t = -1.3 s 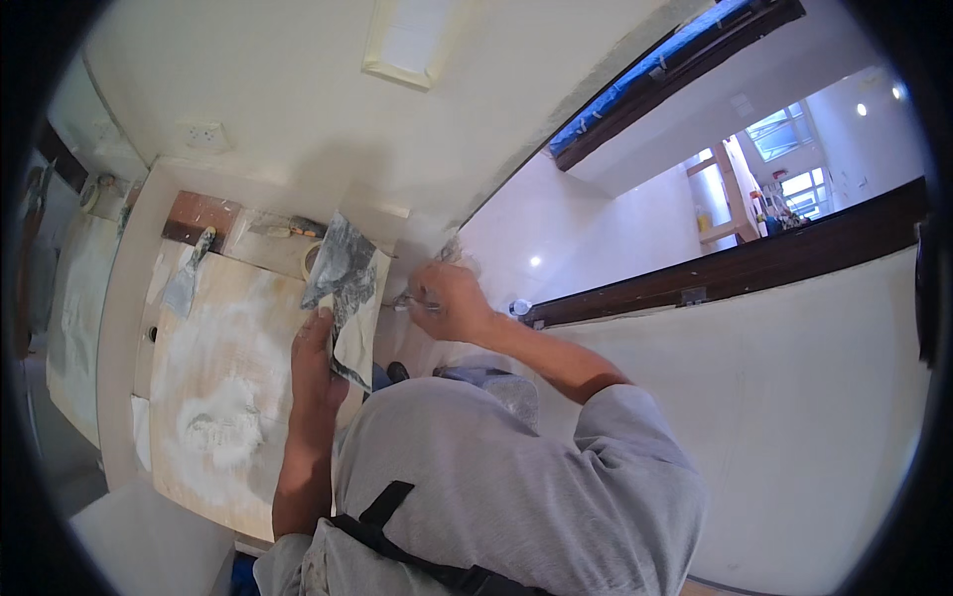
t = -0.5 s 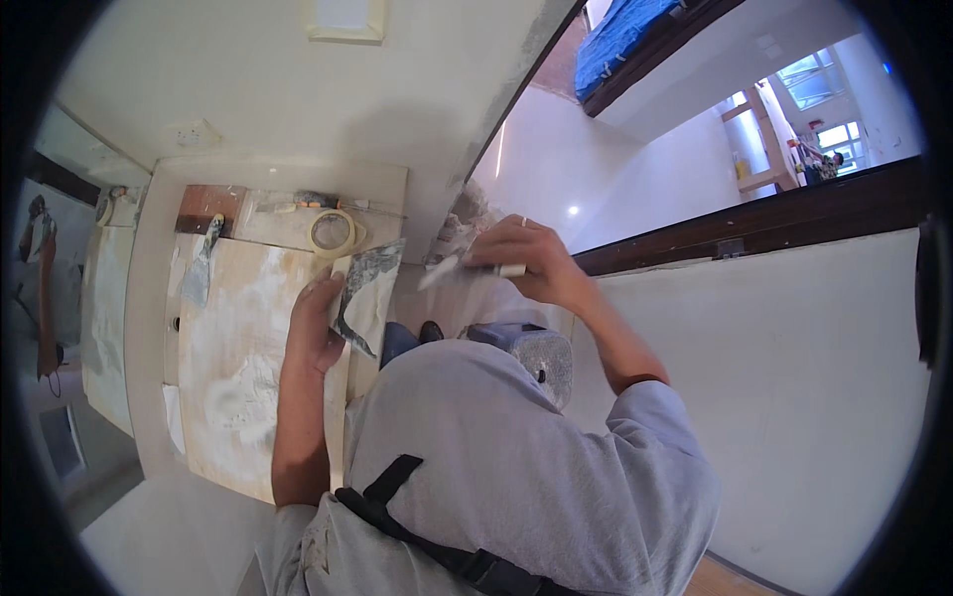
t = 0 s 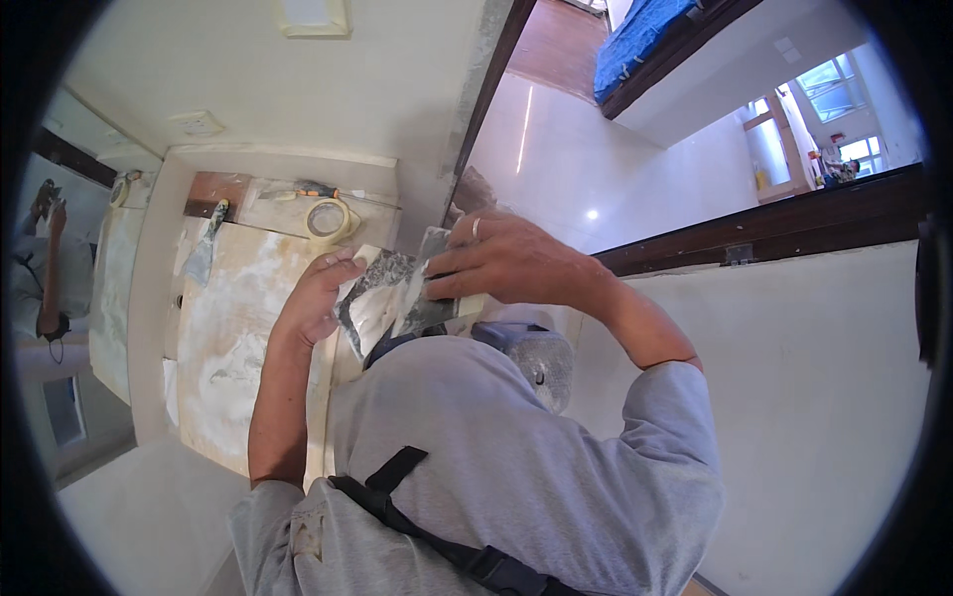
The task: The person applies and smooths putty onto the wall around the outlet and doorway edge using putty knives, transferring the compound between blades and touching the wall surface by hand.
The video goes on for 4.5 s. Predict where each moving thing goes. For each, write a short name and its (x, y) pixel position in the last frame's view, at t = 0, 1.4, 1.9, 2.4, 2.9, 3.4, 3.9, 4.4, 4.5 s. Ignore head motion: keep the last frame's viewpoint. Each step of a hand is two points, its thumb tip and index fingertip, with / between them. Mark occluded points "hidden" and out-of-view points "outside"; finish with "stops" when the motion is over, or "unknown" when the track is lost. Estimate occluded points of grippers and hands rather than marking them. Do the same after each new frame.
wide putty blade with cream grip, loaded with putty: (372, 299) (268, 409) (264, 404) (267, 396) (267, 389) (263, 393) (255, 375) stops
wide gray metal putty blade with cream grip: (433, 286) (277, 235) (271, 175) (275, 165) (265, 134) (273, 186) (287, 167) (273, 134) (269, 114)
left hand: (357, 264)/(360, 252) (248, 415)/(250, 395) (245, 414)/(246, 398) (247, 409)/(247, 393) (245, 403)/(245, 384) (241, 405)/(243, 385) (234, 382)/(232, 364) stops
right hand: (475, 284)/(430, 292) (295, 243)/(305, 211) (264, 180)/(283, 169) (270, 164)/(276, 165) (269, 124)/(270, 122) (266, 189)/(276, 185) (279, 172)/(292, 166) (271, 137)/(275, 134) (269, 112)/(273, 110)

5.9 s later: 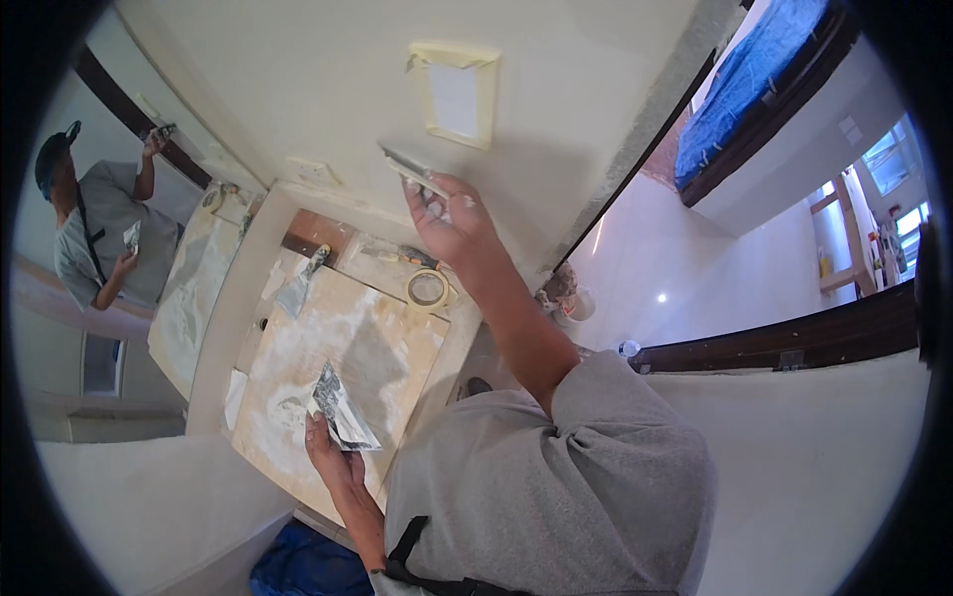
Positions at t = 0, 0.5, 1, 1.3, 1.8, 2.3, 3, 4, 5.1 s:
wide putty blade with cream grip, loaded with putty: (341, 411) (345, 415) (351, 413) (350, 418) (356, 418) (362, 419) (362, 423) (372, 408) (367, 361)
wide gray metal putty blade with cream grip: (415, 173) (427, 246) (431, 234) (450, 183) (453, 254) (443, 230) (461, 255) (464, 192) (414, 364)
left hand: (318, 413)/(318, 395) (323, 414)/(322, 396) (325, 412)/(329, 395) (326, 417)/(328, 399) (332, 418)/(333, 401) (336, 419)/(336, 400) (337, 424)/(340, 403) (346, 407)/(347, 387) (348, 377)/(340, 363)
right hand: (431, 174)/(426, 175) (424, 251)/(427, 245) (427, 242)/(435, 231) (451, 219)/(464, 205) (441, 268)/(447, 261) (433, 247)/(440, 231) (456, 262)/(461, 257) (468, 209)/(466, 196) (435, 383)/(400, 351)

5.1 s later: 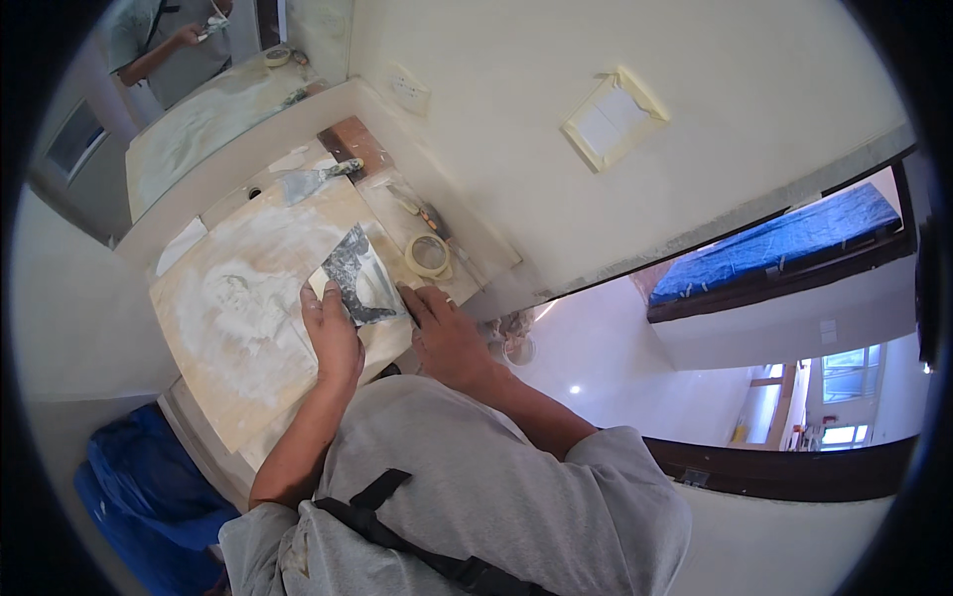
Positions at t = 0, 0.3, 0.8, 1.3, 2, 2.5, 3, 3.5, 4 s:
wide putty blade with cream grip, loaded with putty: (357, 280) (341, 280) (341, 278) (334, 288) (372, 306) (312, 287) (283, 345) (229, 355) (230, 348)
wide gray metal putty blade with cream grip: (408, 305) (410, 283) (397, 296) (452, 296) (431, 294) (404, 319) (496, 229) (538, 23) (532, 43)
left hand: (332, 283)/(327, 266) (316, 284)/(314, 265) (314, 287)/(311, 271) (307, 290)/(306, 274) (347, 277)/(358, 267) (291, 287)/(302, 273) (257, 342)/(265, 328) (205, 352)/(217, 341) (202, 345)/(213, 334)
right hand: (416, 334)/(403, 286) (424, 308)/(417, 274) (407, 322)/(393, 283) (464, 287)/(464, 270) (468, 312)/(429, 311) (429, 320)/(403, 309) (493, 240)/(493, 228) (554, 69)/(540, 21) (533, 63)/(528, 20)

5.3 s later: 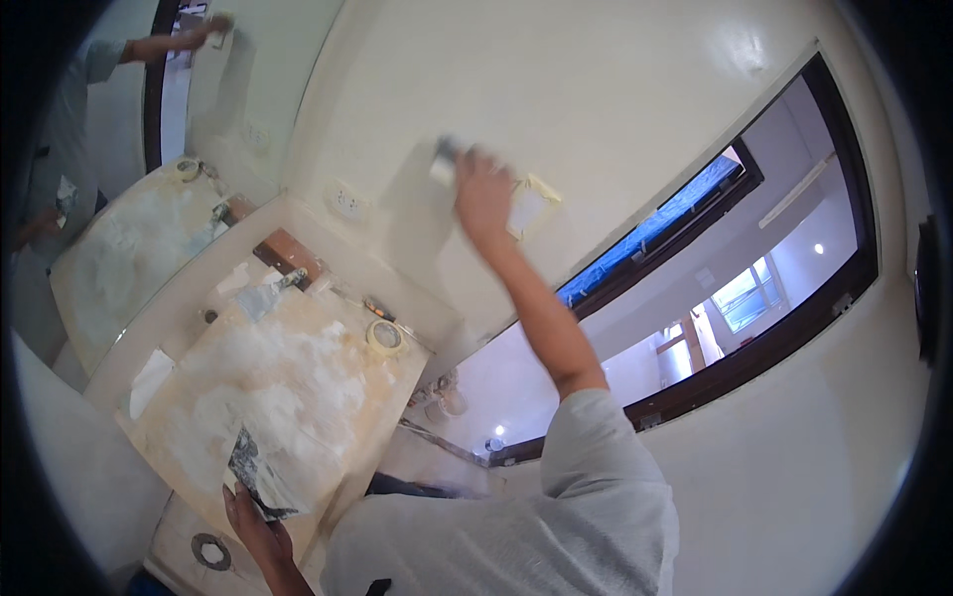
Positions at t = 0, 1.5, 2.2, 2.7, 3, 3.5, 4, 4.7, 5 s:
wide putty blade with cream grip, loaded with putty: (261, 477) (287, 465) (278, 462) (274, 463) (285, 449) (291, 455) (272, 452) (272, 409) (273, 405)
wide gray metal putty blade with cream grip: (457, 162) (477, 151) (472, 148) (424, 258) (416, 252) (448, 167) (384, 280) (352, 372) (339, 406)
left hand: (236, 486)/(229, 474) (261, 472)/(252, 456) (254, 468)/(245, 458) (251, 470)/(240, 462) (260, 456)/(247, 446) (267, 459)/(251, 448) (251, 458)/(239, 448) (249, 420)/(245, 407) (254, 421)/(248, 406)
right hand: (465, 183)/(463, 159) (476, 168)/(479, 138) (473, 164)/(475, 133) (428, 270)/(420, 246) (434, 267)/(423, 238) (449, 184)/(450, 158) (392, 297)/(390, 279) (361, 382)/(338, 372) (348, 417)/(322, 397)

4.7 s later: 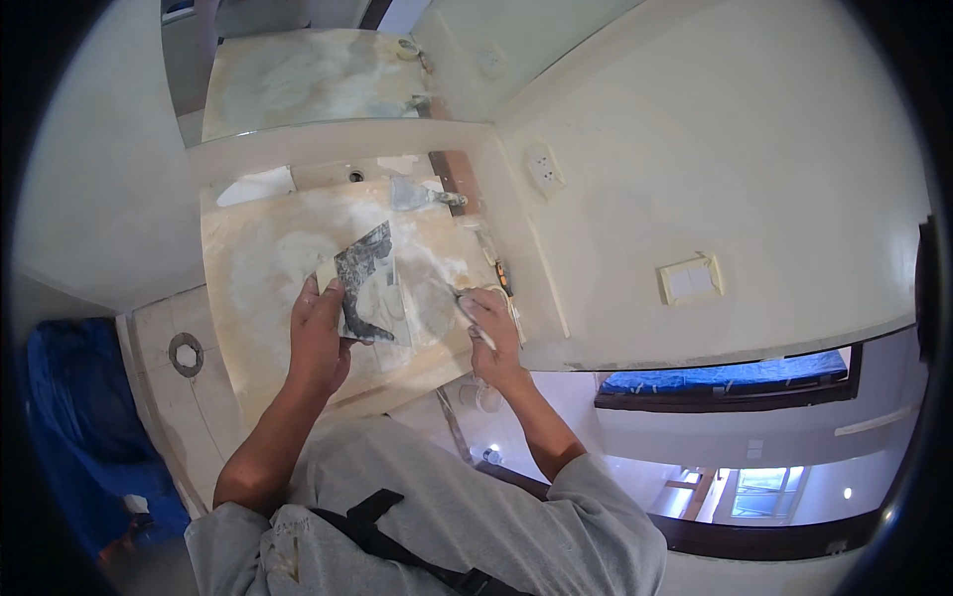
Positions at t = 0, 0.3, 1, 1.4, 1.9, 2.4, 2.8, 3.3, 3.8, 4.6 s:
wide putty blade with cream grip, loaded with putty: (368, 288) (372, 285) (380, 314) (317, 289) (319, 304) (312, 302) (306, 303) (294, 299) stops
wide gray metal putty blade with cream grip: (466, 310) (439, 329) (421, 349) (495, 285) (653, 276) (662, 261) (670, 262) (667, 245) (639, 203) (685, 240)
left hand: (340, 282)/(340, 269) (345, 286)/(346, 270) (356, 285)/(346, 266) (298, 279)/(297, 264) (301, 291)/(289, 280) (311, 320)/(302, 285) (299, 317)/(293, 287) (293, 330)/(287, 292) (288, 318)/(285, 286) (288, 321)/(282, 289)
right hand: (465, 323)/(456, 300) (439, 345)/(431, 311) (464, 356)/(418, 361) (499, 301)/(494, 280) (641, 282)/(647, 278) (633, 271)/(661, 268) (646, 260)/(677, 264) (635, 241)/(675, 249) (612, 210)/(653, 209) (654, 234)/(692, 246)

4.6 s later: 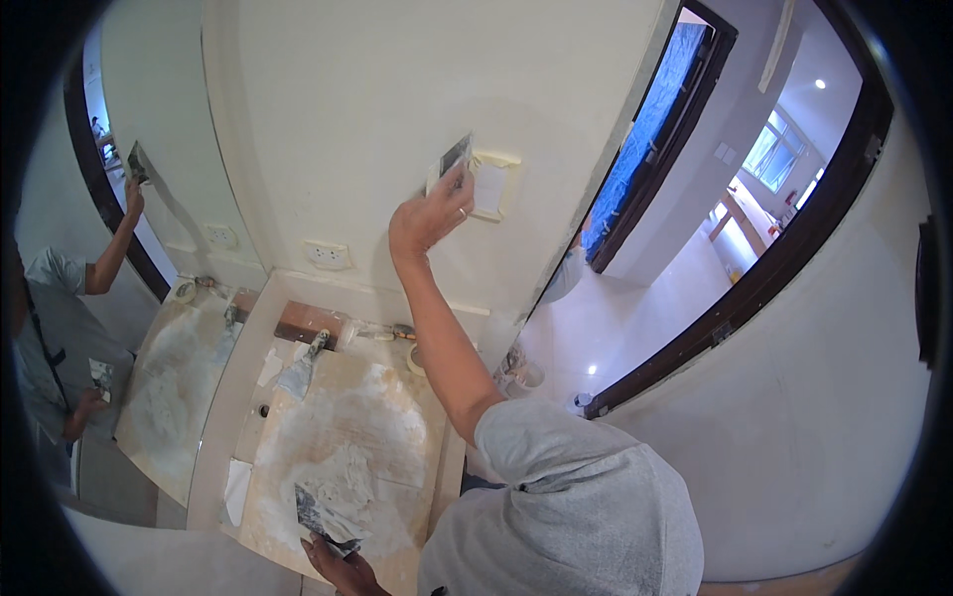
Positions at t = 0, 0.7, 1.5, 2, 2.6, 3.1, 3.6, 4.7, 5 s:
wide gray metal putty blade with cream grip: (451, 167) (406, 193) (442, 213) (381, 229) (383, 219) (456, 251) (470, 234) (482, 274) (499, 277)
left hand: (339, 535)/(315, 525) (313, 537)/(304, 528) (313, 532)/(304, 524) (309, 536)/(301, 526) (312, 534)/(305, 526) (315, 532)/(307, 524) (322, 526)/(315, 518) (317, 527)/(312, 522) (314, 528)/(309, 524)
right hand: (428, 197)/(460, 165) (399, 224)/(414, 186) (423, 242)/(452, 209) (385, 254)/(389, 219) (380, 242)/(378, 210) (460, 271)/(440, 248) (470, 250)/(454, 231) (490, 289)/(466, 270) (488, 299)/(489, 268)

